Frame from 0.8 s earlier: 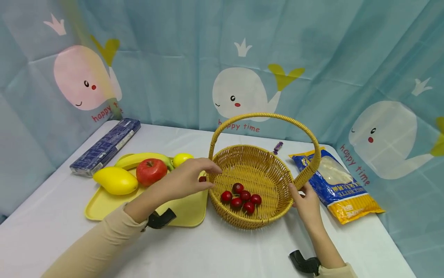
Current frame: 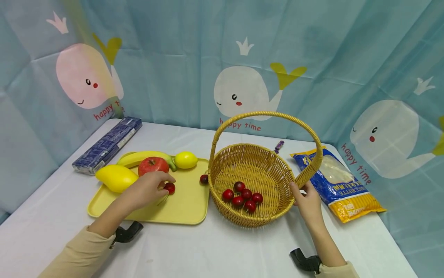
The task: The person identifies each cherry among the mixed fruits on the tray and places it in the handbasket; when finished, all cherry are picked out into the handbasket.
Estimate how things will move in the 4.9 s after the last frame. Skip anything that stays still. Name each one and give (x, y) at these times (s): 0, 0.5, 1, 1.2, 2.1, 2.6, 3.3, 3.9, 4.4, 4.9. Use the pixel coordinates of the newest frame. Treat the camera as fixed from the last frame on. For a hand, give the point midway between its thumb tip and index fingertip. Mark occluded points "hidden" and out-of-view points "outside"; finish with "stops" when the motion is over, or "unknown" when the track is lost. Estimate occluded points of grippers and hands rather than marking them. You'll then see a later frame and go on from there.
bright red cherry: (169, 188) (174, 192) (179, 186) (187, 182) (243, 177) (256, 179) (259, 180) (255, 187) stops
left hand: (166, 188) (170, 194) (177, 189) (184, 186) (242, 180) (255, 183) (256, 183) (251, 188) (247, 180) (199, 171)

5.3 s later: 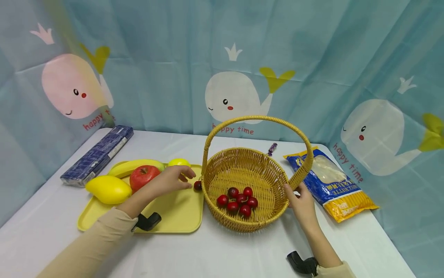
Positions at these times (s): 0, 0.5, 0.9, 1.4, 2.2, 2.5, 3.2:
dark red cherry: (198, 185) (198, 184) (197, 185) (187, 178) (196, 178) (215, 184) (238, 180)
left hand: (187, 183) (194, 187) (195, 189) (183, 180) (192, 181) (210, 187) (235, 183)

